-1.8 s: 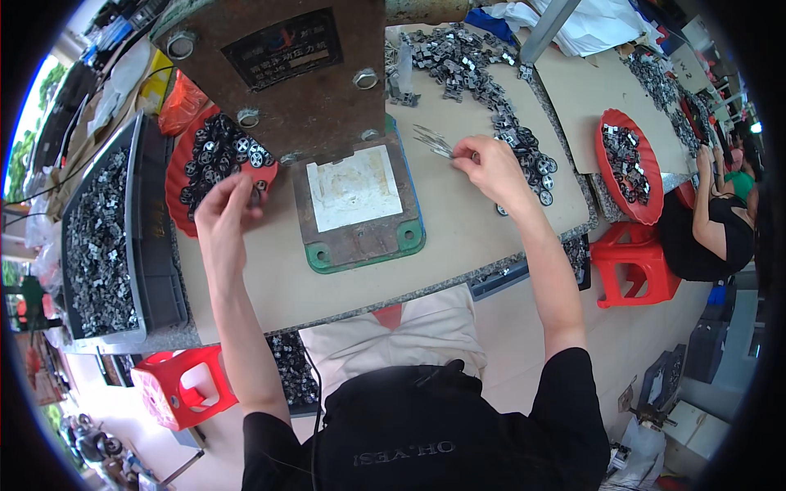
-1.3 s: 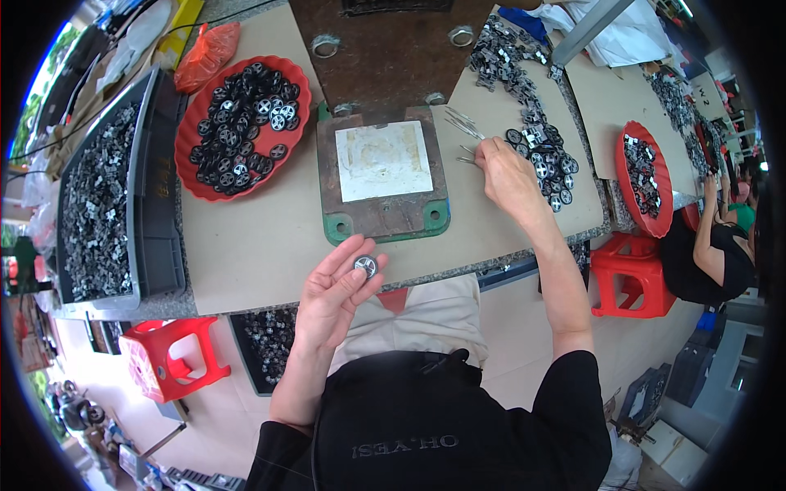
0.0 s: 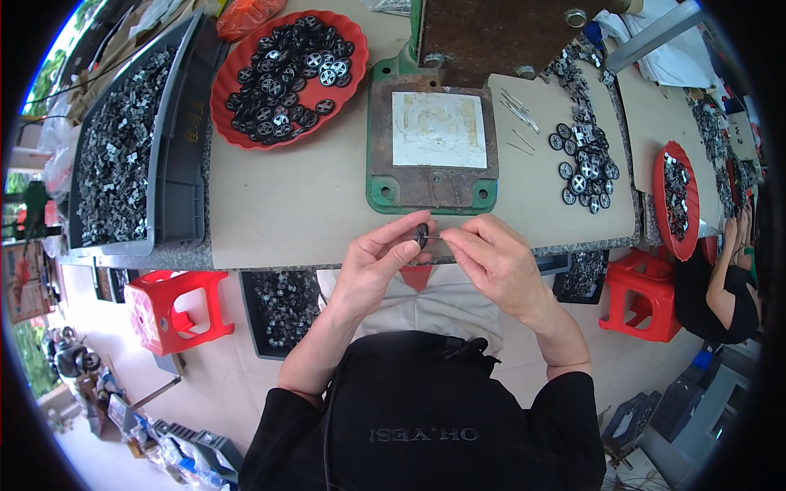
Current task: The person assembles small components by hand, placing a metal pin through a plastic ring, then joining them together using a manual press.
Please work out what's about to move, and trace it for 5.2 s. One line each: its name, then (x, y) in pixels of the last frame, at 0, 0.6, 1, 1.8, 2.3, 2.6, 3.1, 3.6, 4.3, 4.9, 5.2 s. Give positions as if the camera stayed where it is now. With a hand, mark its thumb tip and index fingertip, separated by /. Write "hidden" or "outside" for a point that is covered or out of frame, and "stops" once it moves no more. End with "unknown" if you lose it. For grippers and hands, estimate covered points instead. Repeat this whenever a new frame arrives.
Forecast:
thin metal axle pin: (435, 238) (438, 240) (437, 238) (434, 234) (448, 236) (454, 241) (451, 241) (453, 242) (450, 245) (449, 254) (446, 244)
small grey gearbox: hidden hidden hidden (547, 72) (527, 183) (479, 230) (478, 231) (478, 230) (476, 235) (469, 246) (466, 233)
left hand: (413, 242)/(422, 212) (421, 252)/(434, 224) (424, 251)/(428, 215) (418, 242)/(422, 225) (432, 244)/(435, 230) (437, 250)/(440, 238) (432, 248)/(435, 239) (432, 251)/(437, 242) (432, 251)/(434, 245) (433, 253)/(437, 250) (431, 250)/(433, 243)
right hand: (459, 251)/(452, 237) (458, 250)/(452, 244) (453, 245)/(445, 231) (549, 63)/(548, 58) (543, 175)/(524, 172) (491, 222)/(477, 225) (490, 226)/(481, 222) (477, 237)/(473, 225) (466, 242)/(469, 229) (460, 246)/(462, 235) (457, 241)/(464, 241)

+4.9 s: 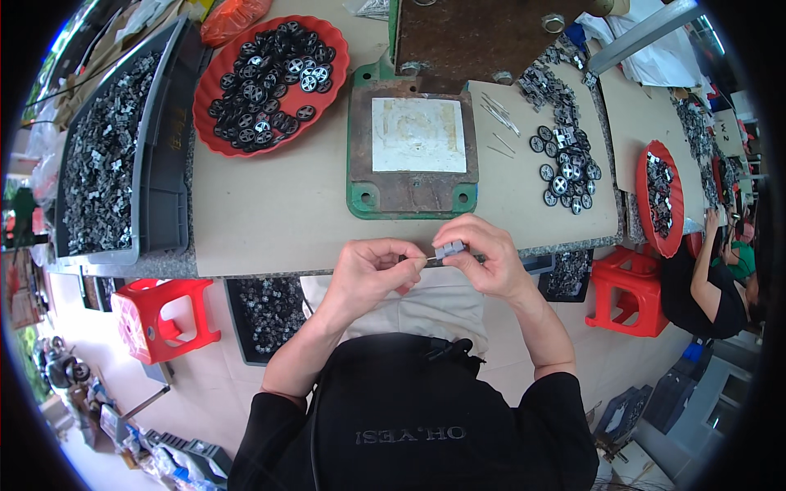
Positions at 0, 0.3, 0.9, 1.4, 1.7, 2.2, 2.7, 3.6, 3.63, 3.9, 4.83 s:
thin metal axle pin: (430, 259) (427, 249) (429, 249) (423, 243) (433, 248) hidden hidden (442, 249) (442, 250) (444, 249) (445, 241)
small grey gearbox: (450, 250) (446, 237) (446, 237) (442, 232) (434, 239) (422, 236) (424, 242) (431, 245) (432, 245) (432, 245) (429, 237)
black spoked plastic wheel: hidden hidden hidden hidden hidden hidden (551, 192) (460, 247) (461, 247) (458, 247) (458, 239)
left hand: (413, 258)/(418, 254) (411, 255)/(414, 248) (415, 256)/(419, 246) (417, 255)/(416, 231) (423, 260)/(422, 228) stops
right hand: (440, 251)/(442, 239) (438, 246)/(445, 245) (439, 250)/(450, 251) (431, 245)/(443, 245) (429, 253)/(428, 239) (434, 259)/(430, 236) (546, 191)/(555, 175) (458, 264)/(452, 229) (458, 265)/(452, 229) (456, 264)/(451, 228) (448, 252)/(449, 223)

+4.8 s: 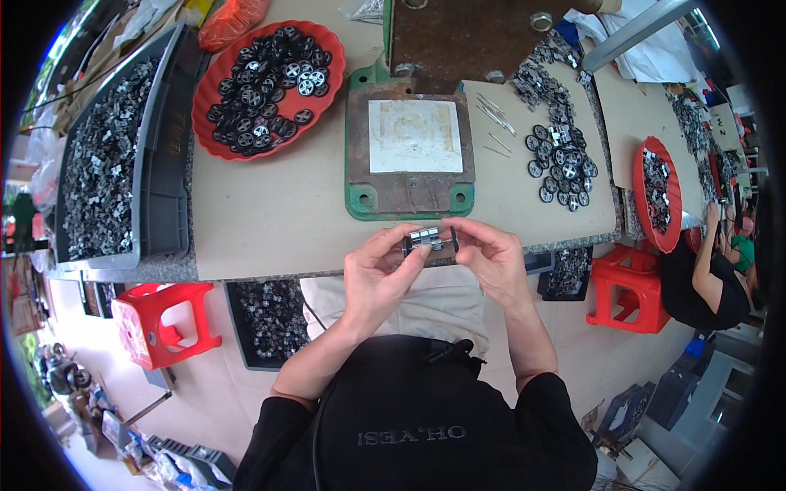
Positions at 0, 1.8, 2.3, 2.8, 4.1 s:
black spoked plastic wheel: (407, 247) (418, 131) (415, 137) (407, 190) hidden
small grey gearbox: (426, 238) (414, 122) (409, 130) (404, 168) hidden
black spoked plastic wheel: (454, 239) (422, 112) (417, 122) (394, 148) hidden
metal press lever with red knob: hidden hidden (706, 158) outside hidden
left hand: (420, 249)/(419, 228) (417, 131)/(403, 115) (412, 134)/(401, 118) (397, 173)/(393, 152) (274, 124)/(283, 111)

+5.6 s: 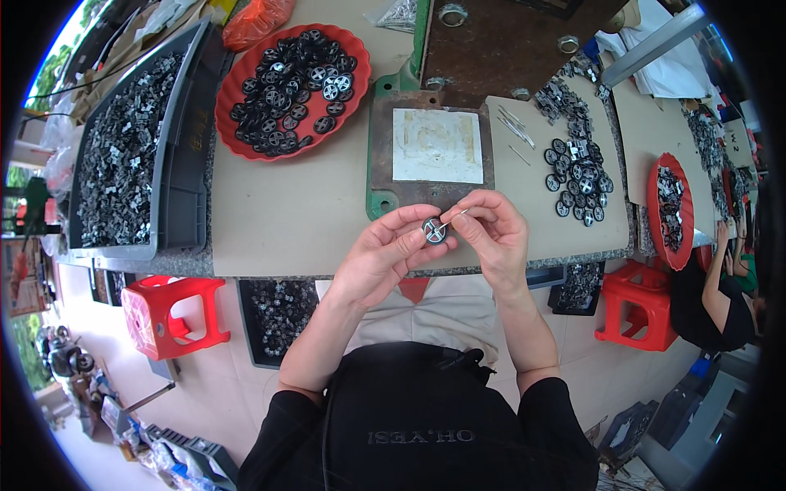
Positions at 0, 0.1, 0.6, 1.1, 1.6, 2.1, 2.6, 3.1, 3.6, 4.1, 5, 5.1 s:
black spoked plastic wheel: (434, 231) (434, 229) (436, 231) (428, 242) (422, 242) (421, 240) (432, 248) (427, 248) (428, 250) (437, 245) (418, 242) (423, 245)
thin metal axle pin: (453, 217) (450, 224) (449, 232) (449, 235) (441, 238) (442, 236) (455, 244) (449, 243) (447, 250) (453, 250) hidden hidden
small grey gearbox: hidden hidden hidden hidden (548, 114) (540, 150) (486, 229) (481, 227) (467, 237) (454, 240) (439, 243) (444, 245)
left hand: (418, 228)/(434, 209) (419, 231)/(433, 210) (435, 244)/(432, 213) (425, 245)/(430, 225) (422, 247)/(423, 228) (425, 249)/(428, 226) (438, 258)/(440, 234) (436, 261)/(436, 232) (440, 263)/(438, 226) (443, 257)/(442, 220) (431, 247)/(435, 224) (437, 248)/(442, 226)
right hand: (459, 217)/(460, 205) (456, 224)/(459, 215) (459, 237)/(468, 232) (555, 132)/(560, 123) (544, 117)/(549, 104) (530, 169)/(534, 147) (482, 243)/(480, 224) (475, 247)/(472, 228) (459, 251)/(460, 238) (448, 253)/(449, 249) (554, 192)/(555, 172) (540, 197)/(541, 180)

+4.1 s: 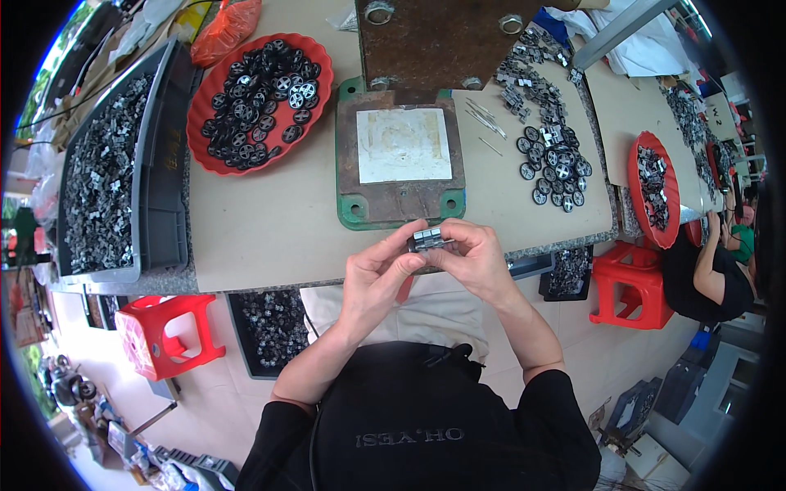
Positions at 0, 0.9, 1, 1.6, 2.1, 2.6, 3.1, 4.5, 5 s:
black spoked plastic wheel: (411, 245) (393, 244) (398, 246) (403, 257) (400, 254) (396, 244) (403, 151) (412, 140) (409, 141)
small grey gearbox: (429, 239) (414, 243) (419, 245) (419, 248) (417, 243) (415, 233) (401, 139) stops
black spoked plastic wheel: hidden (524, 179) (514, 177) (445, 236) (441, 242) (432, 228) (414, 131) (414, 123) (408, 125)
left hand: (419, 257)/(415, 220) (405, 248)/(408, 225) (411, 248)/(416, 226) (423, 259)/(425, 237) (421, 254)/(421, 232) (412, 245)/(408, 221) (403, 150)/(395, 131) (411, 139)/(400, 124) (400, 141)/(388, 125)
right hand: (424, 252)/(424, 248) (530, 181)/(530, 161) (515, 188)/(516, 171) (450, 249)/(439, 228) (444, 249)/(441, 225) (435, 249)/(436, 220) (460, 193)/(469, 152) unknown

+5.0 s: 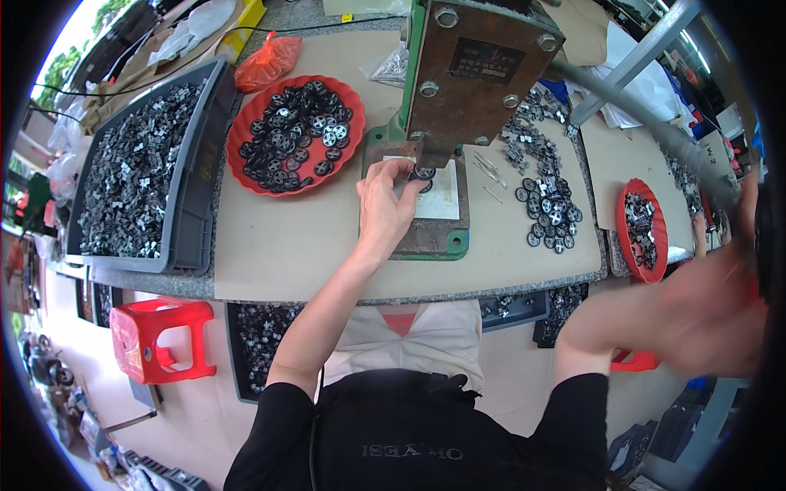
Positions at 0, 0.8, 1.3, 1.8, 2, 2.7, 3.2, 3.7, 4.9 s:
black spoked plastic wheel: (424, 185) (432, 265) hidden hidden hidden hidden hidden hidden hidden
small grey gearbox: (418, 178) (433, 245) (642, 200) hidden hidden hidden hidden hidden hidden
black spoked plastic wheel: (424, 171) (431, 230) hidden hidden hidden hidden hidden hidden hidden
black spoked plastic wheel: hidden hidden hidden hidden (304, 152) (408, 271) (410, 272) (419, 266) (413, 276)
thin metal axle pin: hidden (496, 192) (496, 192) (496, 192) (483, 205) (421, 264) (418, 268) (442, 263) (434, 268)
black spoked plastic wheel: hidden hidden hidden hidden hidden (520, 194) (520, 194) (520, 194) (484, 227)
left hand: (416, 185)/(406, 169) (429, 251)/(428, 229) (332, 173)/(322, 163) (321, 170)/(312, 157) (315, 166)/(308, 153) (396, 276)/(411, 251) (405, 281)/(411, 255) (416, 277)/(420, 248) (415, 279)/(420, 265)

